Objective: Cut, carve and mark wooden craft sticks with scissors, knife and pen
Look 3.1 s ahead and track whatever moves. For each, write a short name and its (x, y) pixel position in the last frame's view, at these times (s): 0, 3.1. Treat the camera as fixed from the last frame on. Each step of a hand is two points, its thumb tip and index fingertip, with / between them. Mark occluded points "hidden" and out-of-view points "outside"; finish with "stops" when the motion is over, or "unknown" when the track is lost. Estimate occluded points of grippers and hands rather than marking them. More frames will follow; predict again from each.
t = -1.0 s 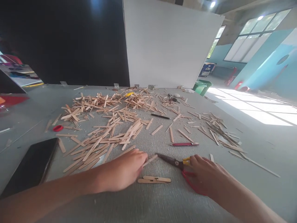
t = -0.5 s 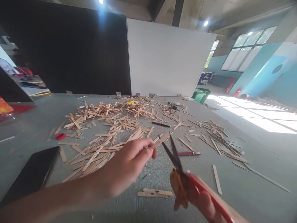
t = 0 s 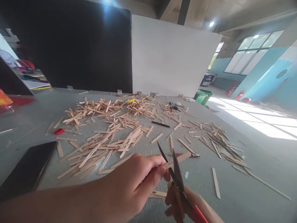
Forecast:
notched wooden craft stick: (171, 164) (167, 157)
left hand: (165, 170)/(164, 187) (165, 156)/(163, 177)

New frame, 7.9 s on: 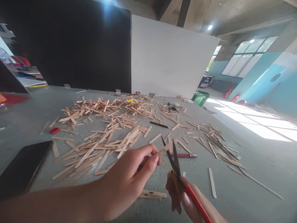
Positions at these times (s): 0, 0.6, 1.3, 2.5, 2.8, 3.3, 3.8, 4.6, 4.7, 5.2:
notched wooden craft stick: (158, 153) (150, 142) (150, 140) (161, 169) (161, 170) (162, 171) (162, 174) (157, 157) (159, 160) (161, 164)
slotted wooden craft stick: (153, 193) (153, 193) (157, 182) (171, 171) (172, 172) (169, 170) (165, 171) (161, 150) (163, 153) (165, 156)
slotted wooden craft stick: (148, 196) (148, 196) (153, 182) (170, 160) (171, 160) hidden hidden (181, 143) (182, 150) (182, 157)
left hand: (160, 154)/(154, 173) (144, 146)/(141, 155) (146, 145)/(145, 153) (162, 174)/(159, 185) (161, 175)/(157, 185) (164, 174)/(162, 178) (170, 184)/(164, 178) (167, 158)/(160, 155) (169, 161)/(162, 159) (170, 165)/(165, 165)

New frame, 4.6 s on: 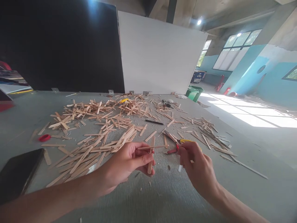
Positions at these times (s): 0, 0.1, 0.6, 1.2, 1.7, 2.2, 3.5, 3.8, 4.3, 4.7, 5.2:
notched wooden craft stick: (152, 155) (153, 157) (155, 161) (160, 173) (161, 171) (162, 171) (157, 164) (162, 171) (162, 169) (159, 167) (157, 166)
slotted wooden craft stick: (153, 147) (155, 150) (156, 153) (164, 167) (165, 171) (165, 173) (157, 164) (163, 172) (162, 167) (159, 167) (159, 166)
slotted wooden craft stick: (174, 139) (174, 145) (173, 152) (163, 168) (163, 169) (162, 170) (159, 162) (163, 169) (163, 167) (159, 167) (159, 166)
left hand: (160, 154)/(155, 152) (162, 157)/(157, 155) (163, 161)/(160, 161) (170, 176)/(166, 179) (169, 169)/(162, 165) (174, 178)/(164, 172) (158, 159)/(154, 146) (163, 170)/(157, 148) (164, 165)/(158, 147) (165, 170)/(159, 162) (162, 165)/(157, 161)
right hand: (181, 148)/(179, 151) (182, 150)/(182, 152) (178, 156)/(179, 160) (165, 171)/(168, 176) (162, 174)/(166, 176) (160, 179)/(166, 176) (166, 171)/(164, 173) (155, 178)/(155, 186) (168, 173)/(161, 174) (168, 171)/(164, 166) (160, 175)/(158, 179)

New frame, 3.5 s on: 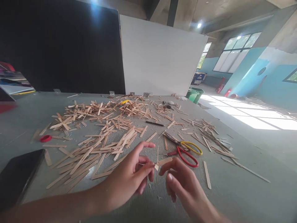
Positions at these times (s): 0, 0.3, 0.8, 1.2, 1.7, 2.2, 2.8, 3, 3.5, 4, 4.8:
notched wooden craft stick: (157, 166) (162, 173) (162, 171) (158, 169) (157, 168) (160, 167) (92, 98) (74, 103) hidden hidden hidden
slotted wooden craft stick: (157, 166) (163, 174) (161, 169) (159, 169) (158, 168) (162, 168) (92, 98) (74, 103) hidden hidden hidden
slotted wooden craft stick: (159, 164) (163, 171) (163, 169) (159, 169) (158, 168) (161, 167) (92, 98) (74, 103) hidden hidden hidden
left hand: (158, 161)/(154, 147) (163, 172)/(157, 150) (164, 167)/(158, 149) (164, 172)/(159, 164) (162, 167)/(157, 163) (161, 176)/(160, 161) (100, 101)/(106, 102) (87, 104)/(87, 104) unknown
right hand: (166, 173)/(163, 175) (155, 180)/(155, 188) (168, 175)/(161, 176) (168, 173)/(164, 168) (160, 178)/(158, 181) (161, 176)/(158, 183) (163, 175)/(154, 172) stops

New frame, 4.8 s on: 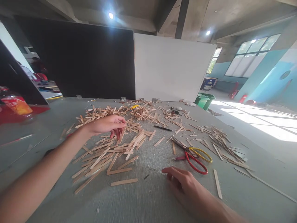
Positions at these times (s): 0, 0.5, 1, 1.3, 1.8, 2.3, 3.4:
plain wooden craft stick: (123, 132) (133, 134) (141, 152) (146, 163) (155, 181) (156, 173) (153, 174)
left hand: (131, 128)/(123, 129) (137, 139)/(137, 130) (145, 157)/(151, 158) (138, 168)/(152, 169) (146, 191)/(156, 187) (156, 189)/(158, 182) (158, 193)/(158, 183)
right hand: (171, 178)/(161, 174) (172, 178)/(161, 174) (184, 156)/(179, 156) (181, 162)/(174, 157) (176, 166)/(169, 166) (168, 181)/(161, 179) (168, 183)/(161, 177)

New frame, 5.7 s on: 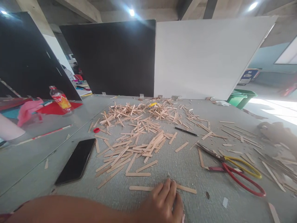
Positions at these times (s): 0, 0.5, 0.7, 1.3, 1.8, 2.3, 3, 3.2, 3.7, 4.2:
plain wooden craft stick: (181, 187) (180, 187) (177, 183) (176, 180) (172, 178) (171, 178) (174, 179) (173, 178) stops
black pen: (186, 131) (186, 131) (185, 131) (208, 189) (205, 197) (212, 201) (201, 178) (200, 178) stops
left hand: (181, 207)/(178, 195) (180, 207)/(178, 196) (182, 209)/(179, 191) (183, 208)/(179, 192) (180, 207)/(177, 190) (179, 204)/(177, 189) (183, 209)/(178, 190) (181, 208)/(177, 188) (174, 209)/(177, 186) (175, 209)/(177, 186)

